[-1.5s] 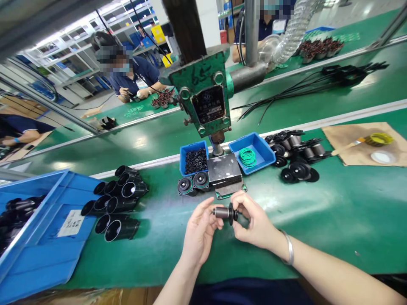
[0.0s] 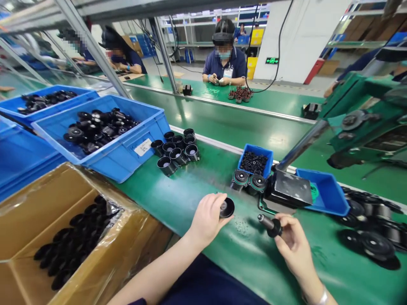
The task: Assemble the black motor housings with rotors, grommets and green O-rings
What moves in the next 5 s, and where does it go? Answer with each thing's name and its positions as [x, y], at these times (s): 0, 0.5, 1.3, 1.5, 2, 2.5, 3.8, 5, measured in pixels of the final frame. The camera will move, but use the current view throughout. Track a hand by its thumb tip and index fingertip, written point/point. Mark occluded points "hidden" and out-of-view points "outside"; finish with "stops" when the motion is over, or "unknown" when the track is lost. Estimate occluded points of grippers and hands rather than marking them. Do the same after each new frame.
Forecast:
black flanged rotor: [271, 225] [273, 222] [266, 239] [277, 235] [251, 225] hidden [254, 222] [262, 224]
black motor housing: [226, 208] [232, 212] [256, 233] [262, 229] [246, 226] hidden [256, 225] [262, 226]
left hand: [232, 215]/[227, 197] [239, 215]/[230, 208] [248, 228]/[249, 221] [252, 231]/[254, 214] [254, 240]/[261, 216] unknown
right hand: [274, 232]/[280, 226] [278, 231]/[285, 224] [257, 249]/[265, 236] [275, 246]/[277, 234] [259, 230]/[256, 223] [243, 226]/[233, 200] [316, 201]/[318, 205] [271, 235]/[269, 230]

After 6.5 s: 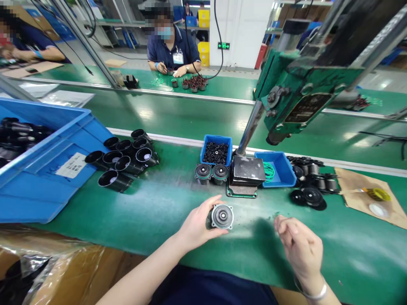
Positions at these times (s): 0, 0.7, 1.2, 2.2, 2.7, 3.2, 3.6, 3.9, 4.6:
black flanged rotor: [223, 215] [187, 168] stops
black motor housing: [221, 217] [187, 172] stops
green O-ring: [223, 216] [187, 169] stops
black flanged rotor: hidden hidden [311, 197] [236, 221] [232, 218] [234, 214] [235, 215] [244, 208] [236, 212]
small black grommet: hidden hidden hidden hidden hidden hidden hidden [231, 183] [220, 204]
left hand: [223, 232]/[217, 196] [188, 187]/[179, 165] [207, 222]/[212, 208] [237, 230]/[237, 219] [229, 221]/[231, 218] [217, 154]/[220, 154] [220, 151]/[223, 150] [228, 183]/[223, 180] [219, 204]/[219, 200]
right hand: [292, 226]/[284, 236] [302, 206]/[307, 193] [306, 200]/[308, 192] [250, 227]/[246, 214] [241, 226]/[239, 215] [242, 221]/[242, 216] [244, 221]/[245, 216] [250, 214]/[253, 209] [243, 222]/[246, 216]

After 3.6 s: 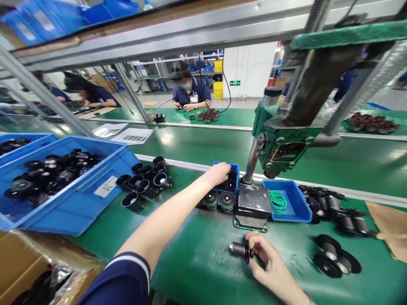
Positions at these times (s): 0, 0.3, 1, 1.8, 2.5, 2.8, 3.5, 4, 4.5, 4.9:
black flanged rotor: [242, 250] [251, 243] [239, 246] [235, 243] [244, 244] [239, 242] [237, 246] stops
black motor housing: [134, 202] [134, 202] [134, 202] [134, 202] [138, 208] [175, 249] [182, 243] [183, 246] [185, 246] [194, 237]
small black grommet: hidden [233, 213] [224, 235] hidden hidden hidden hidden hidden hidden hidden
left hand: [227, 177]/[230, 177] [229, 212]/[226, 209] [223, 235]/[223, 230] [225, 239]/[226, 222] [147, 214]/[138, 218] [174, 268]/[173, 227] [185, 255]/[176, 219] [198, 265]/[173, 220] [202, 265]/[176, 220] [197, 240]/[187, 227]
right hand: [252, 260]/[252, 253] [257, 252]/[260, 245] [247, 259]/[249, 252] [241, 252]/[246, 246] [248, 251]/[253, 241] [242, 249]/[248, 240] [242, 252]/[246, 243] stops

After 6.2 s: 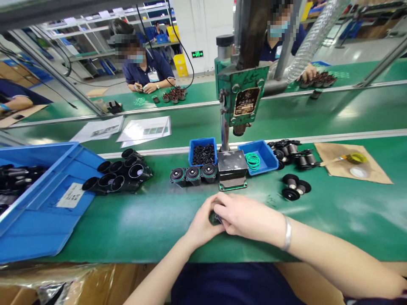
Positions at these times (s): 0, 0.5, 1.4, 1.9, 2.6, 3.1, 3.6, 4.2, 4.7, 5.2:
black flanged rotor: [218, 218] [221, 215] [225, 212] [226, 211] [225, 211] [225, 212] [161, 199] [162, 174] stops
black motor housing: [215, 219] [218, 217] [224, 214] [226, 214] [225, 213] [226, 214] [161, 202] [163, 177] stops
green O-ring: hidden hidden [253, 158] [253, 167] [225, 215] [226, 213] [161, 200] [162, 175] stops
black motor housing: [125, 185] [125, 185] [125, 185] [125, 185] [125, 185] [125, 185] [125, 185] [133, 181] [158, 194] [186, 209]
left hand: [227, 224]/[221, 199] [229, 219]/[223, 200] [229, 221]/[222, 202] [232, 223]/[224, 202] [215, 214]/[220, 213] [232, 237]/[227, 202] [168, 205]/[163, 191] [137, 183]/[132, 166] unknown
right hand: [227, 216]/[224, 213] [203, 226]/[191, 203] [257, 162]/[256, 160] [256, 171]/[256, 173] [233, 226]/[232, 216] [239, 224]/[233, 224] [252, 206]/[249, 207] [284, 183]/[290, 175] [283, 161]/[281, 157] [306, 159]/[308, 149]

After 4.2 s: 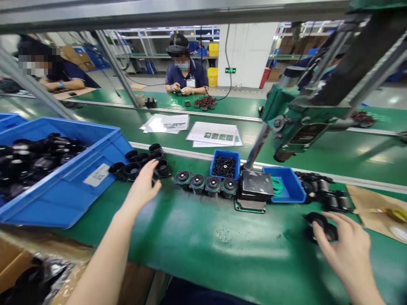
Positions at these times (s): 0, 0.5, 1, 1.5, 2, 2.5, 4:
black motor housing: [153, 175] [175, 195] [200, 219] [215, 218] stops
black flanged rotor: hidden hidden [341, 199] [332, 193] [372, 203] [260, 235] [253, 227]
right hand: [313, 223]/[320, 214] [315, 197]/[311, 191] [338, 201]/[341, 190] [325, 192]/[334, 188] [363, 194]/[373, 192] [267, 244]/[260, 228] [261, 234]/[262, 227]

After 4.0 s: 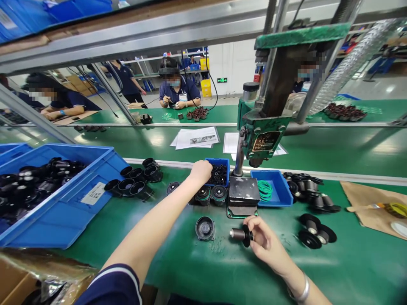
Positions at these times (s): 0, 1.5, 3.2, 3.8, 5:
black motor housing: [205, 229] hidden [223, 250] hidden [233, 244]
black flanged rotor: [242, 235] [248, 244] [227, 253] hidden [235, 241]
left hand: [213, 171]/[212, 171] [214, 238]/[210, 212] [236, 264]/[233, 230] [239, 257]/[234, 232] [239, 255]/[231, 228]
right hand: [249, 241]/[251, 233] [254, 254]/[258, 243] [240, 256]/[231, 249] [213, 252]/[203, 224] [266, 190]/[268, 191]

